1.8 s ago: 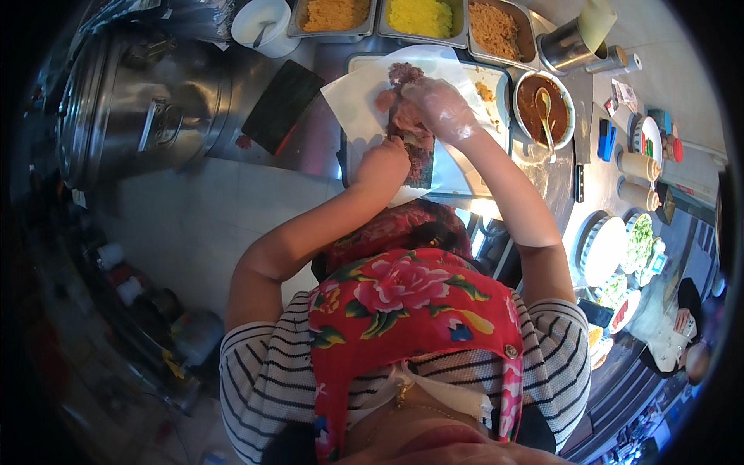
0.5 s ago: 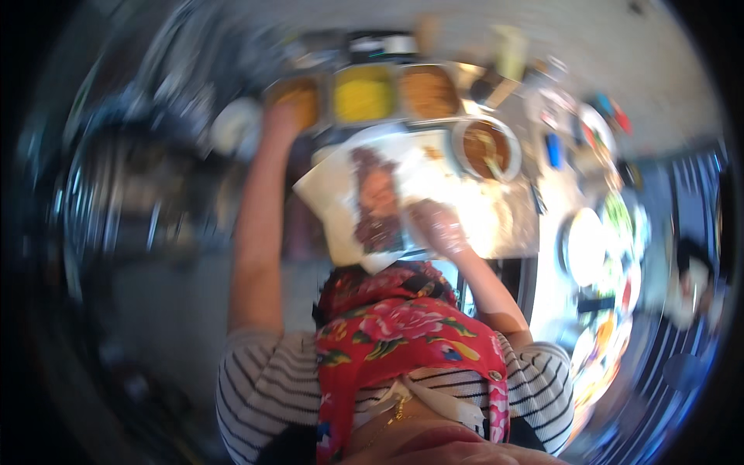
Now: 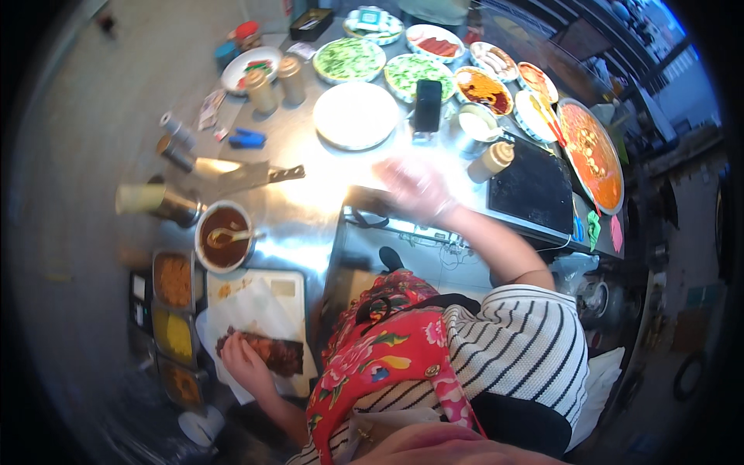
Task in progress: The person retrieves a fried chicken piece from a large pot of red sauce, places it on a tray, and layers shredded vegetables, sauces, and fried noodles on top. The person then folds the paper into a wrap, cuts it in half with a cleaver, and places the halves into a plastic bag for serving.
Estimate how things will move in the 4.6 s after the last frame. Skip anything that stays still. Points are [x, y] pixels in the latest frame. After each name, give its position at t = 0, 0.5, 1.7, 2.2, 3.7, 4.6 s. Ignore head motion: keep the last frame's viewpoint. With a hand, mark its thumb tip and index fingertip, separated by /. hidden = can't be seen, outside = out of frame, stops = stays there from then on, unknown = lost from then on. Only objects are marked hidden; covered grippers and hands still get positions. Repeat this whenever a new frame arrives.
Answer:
handful of shredded potato: hidden hidden [310, 158] [252, 353] [254, 309] hidden
handful of shredded green vegetables: hidden hidden hidden hidden [435, 59] [268, 335]
left hand: [244, 344]/[239, 335] [322, 227]/[324, 215] [352, 308]/[344, 296] [340, 401]/[327, 395] [335, 265]/[332, 250] [339, 401]/[330, 394]
right hand: [384, 185]/[377, 171] [537, 135]/[540, 136] [323, 156]/[306, 143] [268, 337]/[251, 328] [433, 52]/[429, 48] [265, 340]/[240, 338]

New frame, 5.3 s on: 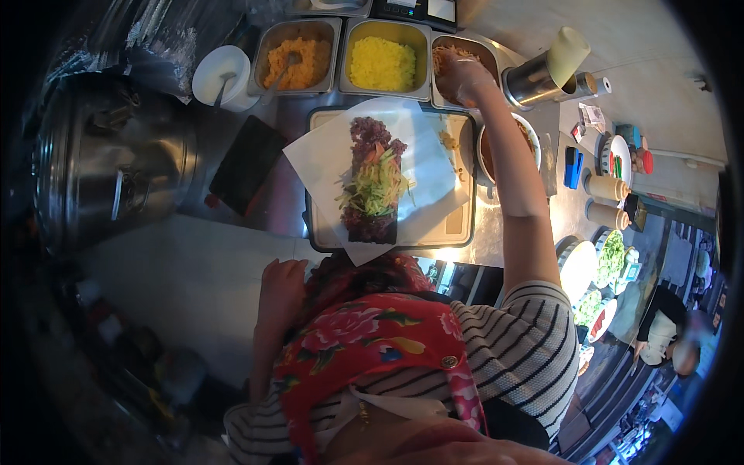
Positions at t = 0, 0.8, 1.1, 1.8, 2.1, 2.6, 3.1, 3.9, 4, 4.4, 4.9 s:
handful of fried noodles: [453, 60] [389, 168] [376, 179] [374, 186] [374, 186] [374, 186] [374, 186] hidden hidden hidden hidden
handful of diced yellow pickle: hidden hidden hidden [380, 49] [391, 80] [376, 166] [376, 166] hidden hidden hidden hidden
handful of orange meat floss: hidden hidden hidden hidden hidden hidden [310, 58] [381, 183] [375, 185] [372, 189] [368, 194]
left hand: [301, 275]/[307, 262] [286, 256]/[295, 244] [275, 259]/[285, 247] [281, 277]/[284, 263] [278, 263]/[283, 253] [272, 260]/[280, 247] [267, 284]/[268, 273] [270, 252]/[279, 239] [275, 253]/[285, 241] [317, 186]/[326, 178] [363, 110]/[363, 104]
right hand: [445, 75]/[448, 62] [389, 172]/[397, 157] [380, 191]/[394, 172] [377, 56]/[371, 47] [375, 91]/[381, 92] [334, 81]/[330, 74] [325, 57]/[323, 52] [385, 192]/[396, 162] [384, 179]/[390, 167] [390, 166]/[345, 170] [465, 117]/[404, 112]

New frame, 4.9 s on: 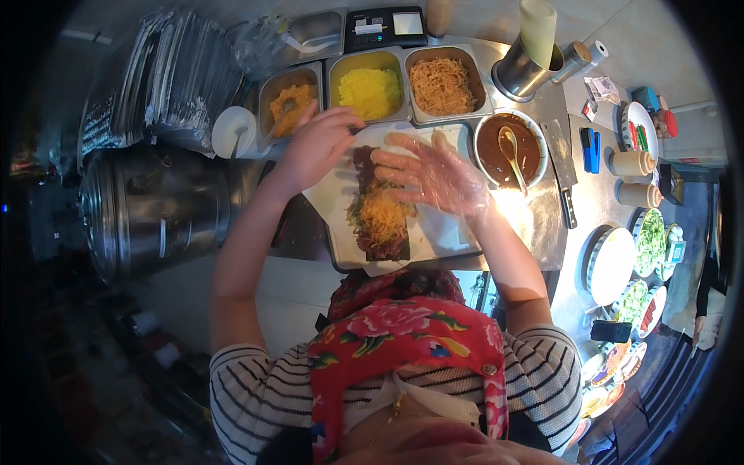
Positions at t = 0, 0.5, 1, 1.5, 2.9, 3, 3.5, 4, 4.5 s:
large mayonnaise squeeze bottle: [537, 33] [537, 33] [537, 33] [537, 33] [539, 30] [537, 27] [592, 95] [252, 271] [261, 226]
left hand: [351, 145]/[351, 138] [356, 166]/[357, 162] [320, 71]/[320, 56] [381, 274]/[388, 281] [325, 270]/[327, 267] [321, 272]/[323, 269] [339, 223]/[335, 204] [316, 222]/[297, 175] [328, 173]/[314, 137]
right hand: [439, 130]/[388, 138] [433, 149]/[383, 153] [437, 156]/[425, 150] [406, 133]/[416, 126] [522, 35]/[550, 25] [520, 35]/[546, 26] [551, 97]/[575, 67] [303, 224]/[307, 163] [318, 174]/[323, 119]

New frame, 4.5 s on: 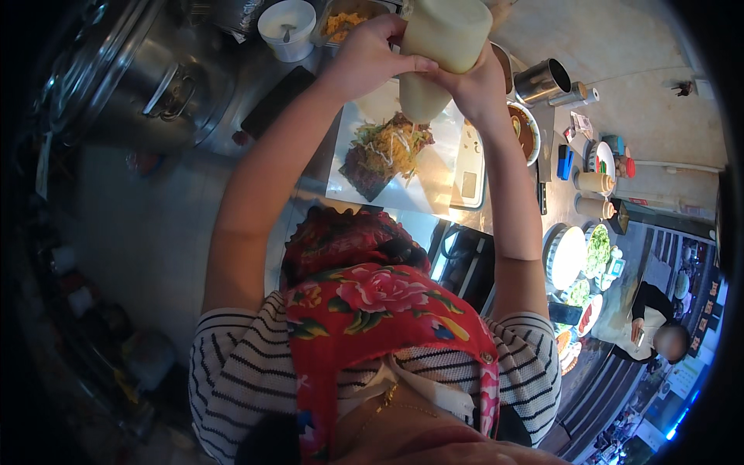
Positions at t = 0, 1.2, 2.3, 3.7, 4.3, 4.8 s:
large mayonnaise squeeze bottle: [439, 52] [569, 62] [570, 69] [570, 69] hidden hidden
left hand: [435, 69]/[424, 40] [326, 203]/[322, 204] [333, 197]/[333, 197] [392, 150]/[396, 146] [387, 152]/[392, 145] [383, 178]/[405, 135]
right hand: [420, 67]/[440, 31] [550, 65]/[569, 65] [434, 109]/[448, 101] [409, 151]/[404, 133] [401, 156]/[398, 136] [395, 124]/[386, 130]

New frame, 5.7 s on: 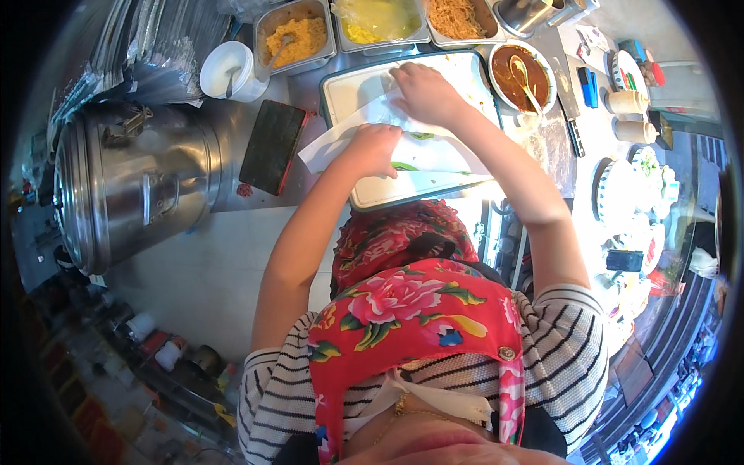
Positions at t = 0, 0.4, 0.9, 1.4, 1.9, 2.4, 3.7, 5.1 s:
white paper wrap with purple rice: [401, 149] [395, 153] [397, 150] [391, 158] [394, 161] [381, 161] [408, 158] [398, 135]
left hand: [390, 176]/[397, 138] [395, 182]/[398, 147] [395, 155]/[399, 139] [404, 169]/[391, 140] [390, 147]/[389, 133] [349, 189]/[345, 187] [413, 165]/[417, 147] [394, 153]/[396, 101]
right hand: [390, 110]/[397, 89] [400, 171]/[409, 146] [407, 170]/[408, 142] [405, 177]/[405, 136] [404, 178]/[399, 136] [397, 180]/[395, 137] [417, 172]/[422, 153] [408, 152]/[406, 122]

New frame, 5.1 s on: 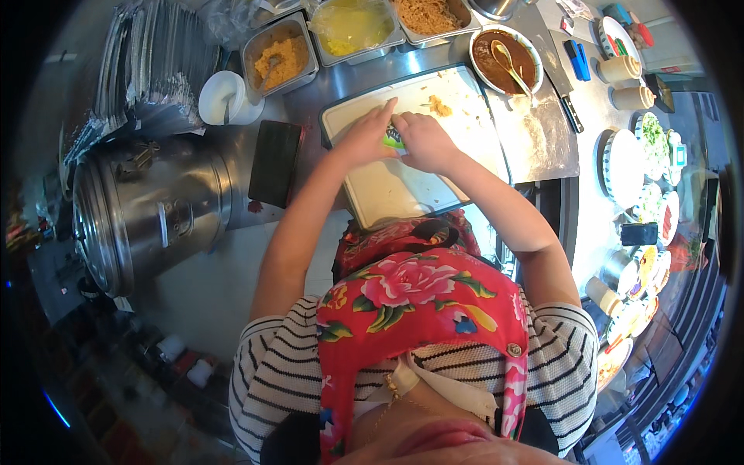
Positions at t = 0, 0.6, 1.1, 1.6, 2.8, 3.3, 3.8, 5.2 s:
white paper wrap with purple rice: [393, 137] [350, 157] [338, 181] [339, 198] [381, 145] [376, 145] stops
left hand: [392, 155]/[385, 105] [359, 170]/[350, 125] [326, 191]/[332, 119] [340, 214]/[342, 128] [372, 125]/[372, 117] [373, 163]/[385, 122] [379, 163]/[387, 127] [372, 164]/[372, 121]
right hand: [404, 152]/[399, 124] [376, 172]/[385, 140] [371, 181]/[365, 165] [362, 181]/[364, 174] [388, 167]/[377, 125] [382, 165]/[382, 128] [378, 162]/[382, 132] [383, 153]/[380, 130]

